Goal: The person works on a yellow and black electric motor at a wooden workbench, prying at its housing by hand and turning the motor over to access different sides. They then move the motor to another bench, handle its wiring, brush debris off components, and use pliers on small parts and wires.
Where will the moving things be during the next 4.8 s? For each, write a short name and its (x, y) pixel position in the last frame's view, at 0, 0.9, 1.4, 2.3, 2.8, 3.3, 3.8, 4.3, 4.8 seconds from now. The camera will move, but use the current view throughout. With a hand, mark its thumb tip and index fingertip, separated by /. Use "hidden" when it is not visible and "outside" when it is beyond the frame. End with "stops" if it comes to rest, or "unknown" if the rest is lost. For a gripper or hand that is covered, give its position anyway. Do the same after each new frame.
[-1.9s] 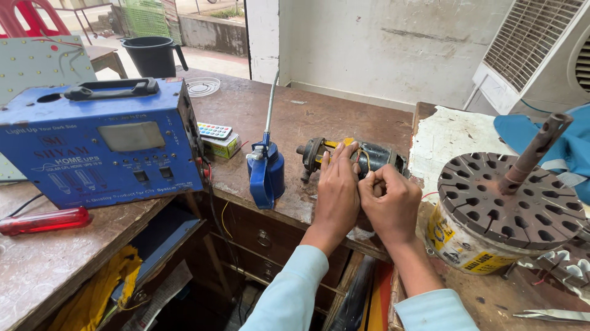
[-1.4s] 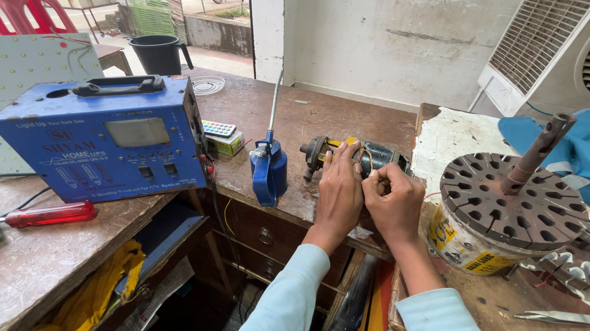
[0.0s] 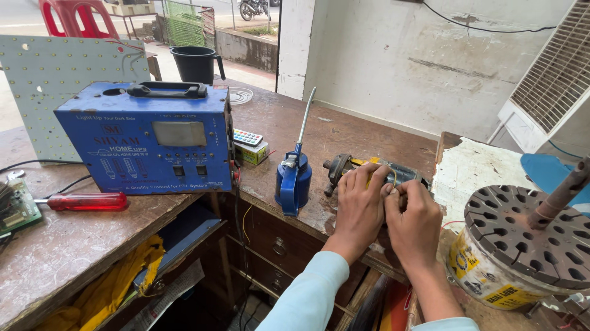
yellow and black electric motor: (378, 177) (380, 180) (381, 185) (378, 190) (377, 192) (374, 188) stops
left hand: (388, 186)/(384, 166) (376, 186)/(371, 178) (343, 172)/(343, 190) (345, 163)/(329, 170) (355, 162)/(324, 173) (345, 161)/(323, 173) (344, 159)/(321, 171) (341, 160)/(316, 168) (342, 161)/(311, 165)
right hand: (392, 188)/(399, 193) (392, 191)/(409, 171) (407, 177)/(443, 185) (450, 204)/(435, 211) (411, 205)/(418, 203) (396, 217)/(416, 208) (398, 219)/(417, 204) (400, 217)/(424, 202) (406, 212)/(416, 207)

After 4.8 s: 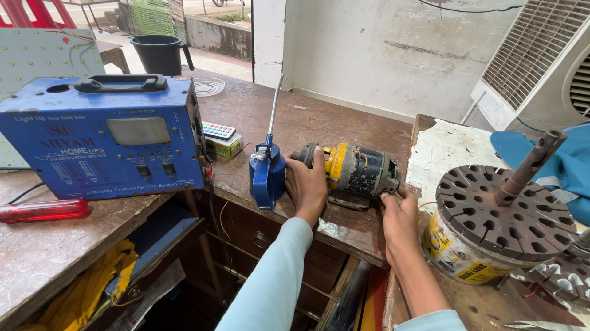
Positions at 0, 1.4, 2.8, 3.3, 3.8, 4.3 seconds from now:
yellow and black electric motor: (353, 169) (351, 178) (316, 173) outside outside hidden
left hand: (320, 149)/(290, 155) (310, 147)/(298, 157) (179, 168)/(204, 159) unknown
right hand: (385, 196)/(394, 190) (393, 183)/(384, 187) (402, 170)/(374, 150) (165, 183)/(131, 176) outside outside

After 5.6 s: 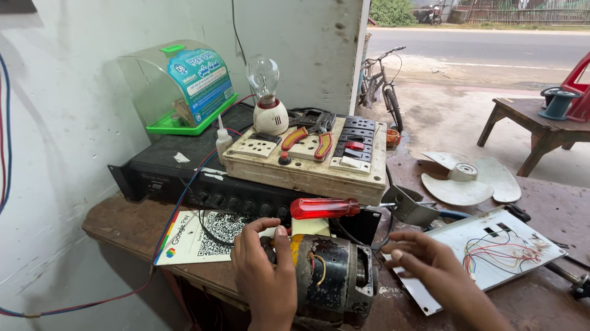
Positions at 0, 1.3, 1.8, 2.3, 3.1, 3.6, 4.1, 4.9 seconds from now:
yellow and black electric motor: (318, 278) (295, 264) stops
paintbrush with maroon handle: hidden hidden hidden hidden hidden outside outside (441, 172)
bundle of thin colored wires: (502, 255) (480, 258) (478, 264) (480, 269) (489, 257) (515, 263) (506, 254) (534, 263)
left hand: (280, 230)/(274, 230) (467, 233)/(456, 219) (469, 234)/(481, 208) (473, 237)/(474, 213) (490, 227)/(481, 213) (556, 287)/(542, 274) (526, 240)/(519, 236) (413, 172)/(417, 164)
right hand: (395, 252)/(390, 237) (481, 224)/(483, 219) (480, 231)/(487, 220) (481, 229)/(485, 220) (508, 232)/(510, 228) (584, 330)/outside outside/(582, 321) (499, 129)/(484, 121)

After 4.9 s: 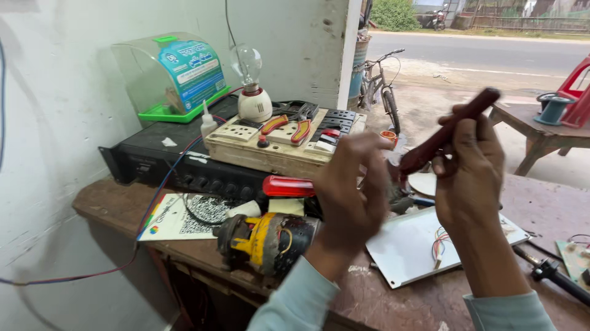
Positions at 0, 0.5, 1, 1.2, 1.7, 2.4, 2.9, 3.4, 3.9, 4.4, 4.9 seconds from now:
yellow and black electric motor: (272, 243) (272, 243) (272, 243) (272, 243) (274, 241) (286, 238) (281, 238) (288, 232) stops
paintbrush with maroon handle: (415, 161) (385, 176) (404, 191) (379, 193) (384, 204) (392, 216) (383, 196) (360, 186) (341, 195) (356, 196) (392, 194)
left hand: (376, 153)/(383, 147) (362, 173)/(351, 177) (335, 152)/(329, 138) (358, 164)/(361, 139) (339, 197)/(327, 199) (331, 184)/(311, 190) (314, 181)/(302, 195) (301, 175)/(298, 189) (291, 171)/(291, 181) (276, 167)/(296, 187) (285, 175)/(297, 189)
right hand: (466, 119)/(454, 112) (382, 152)/(380, 158) (412, 155)/(397, 170) (380, 163)/(376, 179) (397, 171)/(394, 184) (394, 174)/(391, 188) (396, 144)/(404, 157) (375, 131)/(378, 142) (354, 140)/(362, 161) (367, 150)/(372, 175) (412, 150)/(409, 172)

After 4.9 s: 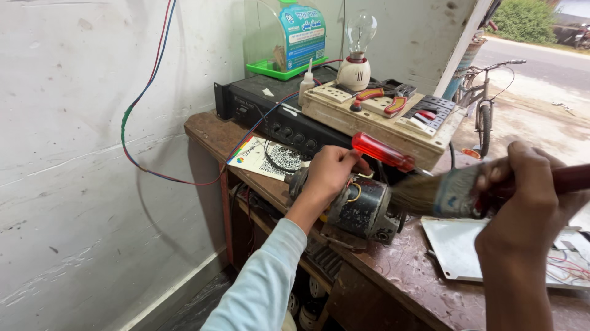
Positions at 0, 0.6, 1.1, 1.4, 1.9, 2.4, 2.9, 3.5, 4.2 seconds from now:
paintbrush with maroon handle: (475, 191) (472, 213) (472, 229) (479, 240) (484, 238) stops
left hand: (358, 152)/(365, 168) (364, 160)/(365, 175) (370, 162)/(369, 177) (371, 161)/(368, 179) (369, 163)/(362, 180) (364, 162)/(360, 173) (366, 163)/(369, 168) (282, 157)/(298, 150) (304, 166)/(315, 177)
right hand: (514, 154)/(500, 178) (427, 190)/(463, 217) (448, 222)/(457, 228) (446, 227)/(450, 225) (378, 177)/(386, 175) (365, 176)/(364, 158) (382, 173)/(375, 166) (371, 174)/(371, 176) (370, 176)/(377, 193)

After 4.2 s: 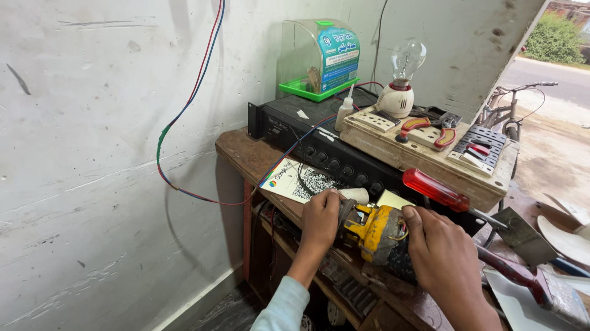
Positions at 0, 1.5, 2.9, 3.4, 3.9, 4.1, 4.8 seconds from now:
yellow and black electric motor: (383, 234) (377, 234) (367, 238) (364, 232) (364, 234) stops
paintbrush with maroon handle: (549, 291) (549, 291) (549, 291) (549, 291) (549, 291) (549, 291) outside
left hand: (334, 191)/(344, 202) (336, 185)/(345, 204) (405, 164)/(399, 192) (438, 211)/(421, 212) (426, 220)/(410, 221) (420, 222)/(409, 219) (476, 313)/(467, 260)
right hand: (409, 208)/(414, 226) (405, 202)/(413, 229) (393, 205)/(395, 219) (398, 241)/(410, 214) (401, 271)/(467, 229) (451, 271)/(497, 239) outside

